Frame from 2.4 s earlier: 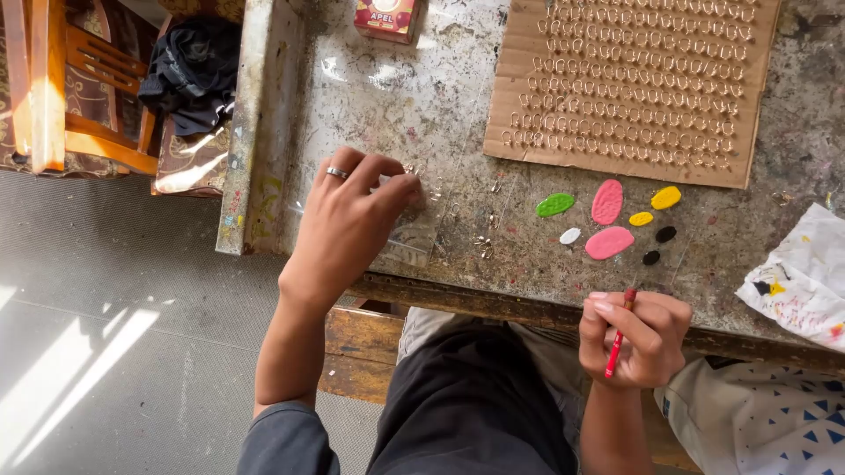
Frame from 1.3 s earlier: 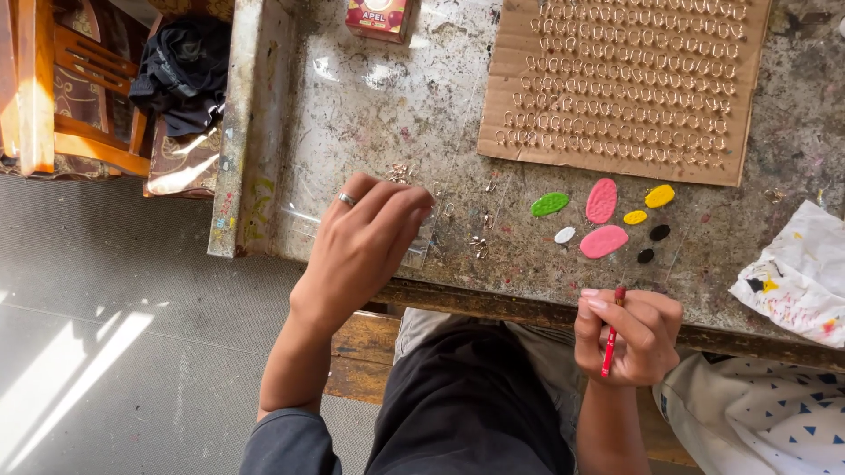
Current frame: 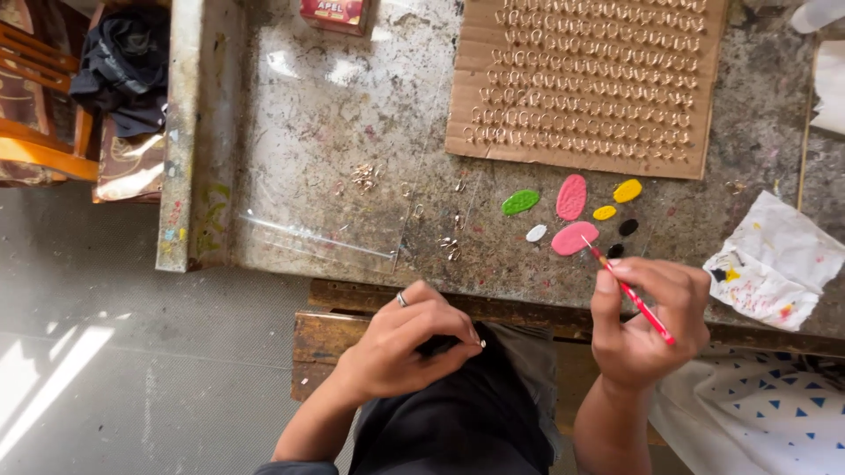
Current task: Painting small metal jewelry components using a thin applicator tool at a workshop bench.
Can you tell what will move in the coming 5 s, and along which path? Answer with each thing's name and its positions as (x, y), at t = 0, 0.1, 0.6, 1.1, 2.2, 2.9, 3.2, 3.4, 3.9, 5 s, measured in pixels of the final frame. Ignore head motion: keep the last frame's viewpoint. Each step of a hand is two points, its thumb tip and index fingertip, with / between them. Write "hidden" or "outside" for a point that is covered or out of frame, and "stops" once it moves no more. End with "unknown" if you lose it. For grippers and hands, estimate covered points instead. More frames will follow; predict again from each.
red thin applicator tool: (632, 294) (632, 274) (613, 253) (613, 251) (642, 285) (573, 324) (572, 322) (574, 325) stops
small gold jewelry piece: (482, 343) (489, 340) (484, 312) (482, 301) (482, 294) (497, 293) (497, 293) (498, 296) stops
left hand: (478, 343)/(470, 338) (482, 340)/(482, 338) (476, 318)/(476, 318) (466, 299)/(472, 300) (475, 293)/(474, 291) (491, 292)/(488, 289) (491, 291)/(488, 290) (495, 296)/(488, 294) (499, 301)/(496, 300) (496, 301)/(494, 298)
right hand: (610, 268)/(622, 272) (610, 246)/(619, 252) (592, 232)/(604, 235) (591, 229)/(602, 231) (620, 259)/(633, 262) (531, 300)/(541, 306) (531, 301)/(540, 304) (534, 304)/(542, 307) (527, 311)/(539, 313) (522, 313)/(536, 316)

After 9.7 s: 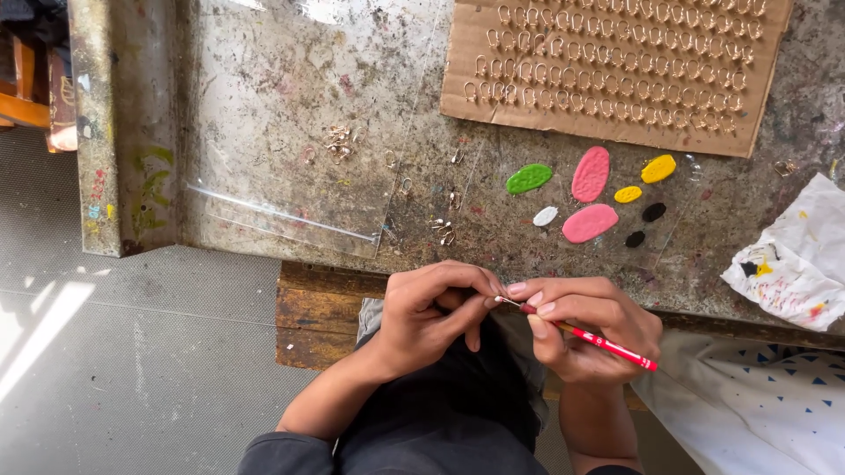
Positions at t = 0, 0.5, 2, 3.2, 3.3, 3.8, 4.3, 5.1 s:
red thin applicator tool: (585, 335) (584, 333) (561, 385) (745, 319) (754, 326) (726, 319) (716, 268) (556, 334)
small gold jewelry piece: (498, 300) (498, 299) (497, 361) (475, 307) (474, 305) (475, 293) stops
left hand: (491, 295)/(491, 295) (491, 296)/(491, 296) (494, 351)/(496, 323) (467, 297)/(465, 299) (467, 293)/(465, 296) (467, 285)/(467, 288) (469, 284)/(467, 283) (466, 282)/(469, 280)
right hand: (526, 312)/(541, 315) (527, 309)/(541, 312) (515, 341)/(499, 355) (769, 329)/(780, 327) (780, 337)/(776, 327) (681, 283)/(679, 263) (671, 244)/(677, 244) (492, 310)/(509, 311)

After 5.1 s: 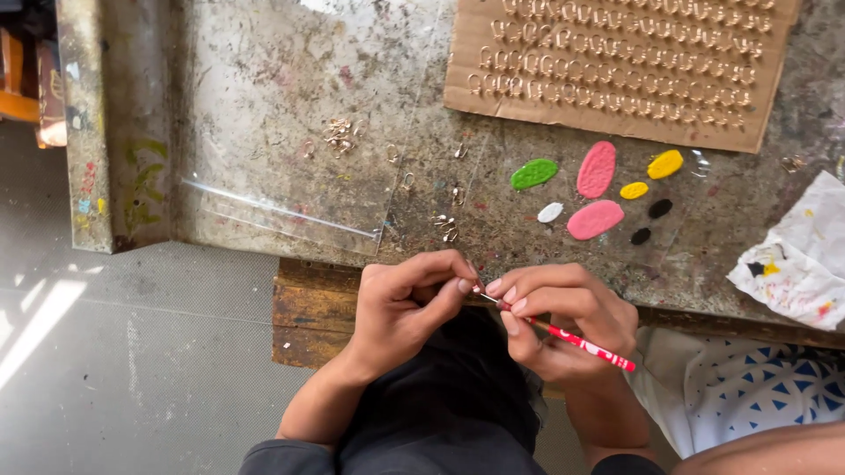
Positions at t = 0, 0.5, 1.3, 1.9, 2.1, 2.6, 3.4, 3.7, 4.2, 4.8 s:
red thin applicator tool: (560, 334) (558, 333) (556, 334) (574, 339) (715, 320) (718, 280) (564, 328) stops
right hand: (495, 309)/(513, 310) (498, 302)/(511, 308) (505, 302)/(512, 306) (524, 318)/(534, 313) (655, 275)/(671, 283) (667, 241)/(677, 251) (511, 299)/(521, 307) stops

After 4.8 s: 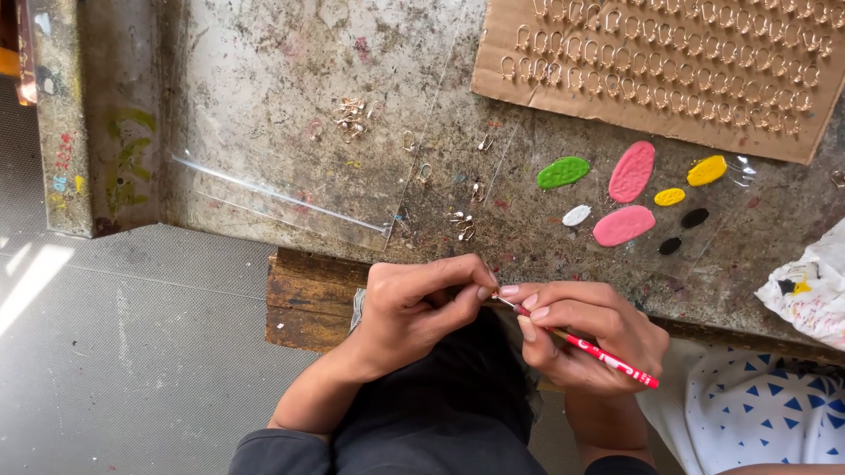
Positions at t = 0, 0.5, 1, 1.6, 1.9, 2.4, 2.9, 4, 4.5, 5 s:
red thin applicator tool: (584, 346) (578, 347) (576, 347) (576, 348) (576, 348) (577, 347) (583, 351) (763, 379) (757, 387) (787, 250)
small gold jewelry piece: (494, 296) (494, 296) (494, 296) (493, 296) (494, 297) (494, 296) (494, 298) (484, 310) (496, 298) (498, 284)
left hand: (480, 284)/(486, 287) (480, 285)/(487, 286) (480, 284)/(487, 286) (480, 285)/(487, 286) (480, 284)/(487, 286) (480, 283)/(487, 285) (481, 284)/(487, 288) (478, 296)/(472, 301) (485, 287)/(483, 291) (485, 277)/(482, 279)
right hand: (528, 310)/(538, 318) (523, 314)/(532, 321) (522, 313)/(530, 319) (523, 316)/(531, 322) (522, 315)/(530, 320) (522, 313)/(531, 320) (529, 321)/(541, 325) (778, 341)/(761, 366) (747, 337)/(762, 348) (745, 210)/(748, 218)

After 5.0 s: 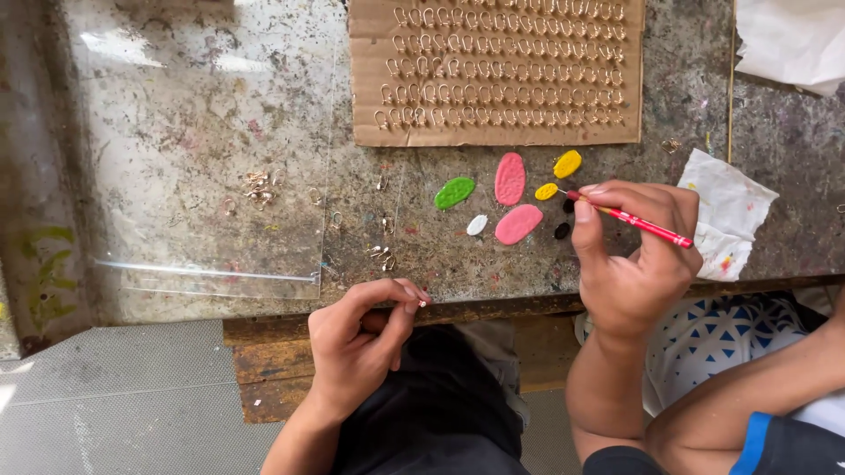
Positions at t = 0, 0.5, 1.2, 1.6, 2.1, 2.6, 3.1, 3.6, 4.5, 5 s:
red thin applicator tool: (626, 218) (620, 219) (502, 331) (486, 331) (483, 333) (480, 333) (480, 332) (481, 333) (635, 252) (614, 212)
right hand: (588, 194)/(594, 199) (583, 195)/(586, 200) (451, 313)/(462, 314) (439, 309)/(452, 313) (438, 312)/(449, 313) (437, 313)/(447, 313) (436, 312)/(448, 314) (439, 313)/(450, 314) (596, 227)/(611, 227) (574, 193)/(583, 192)

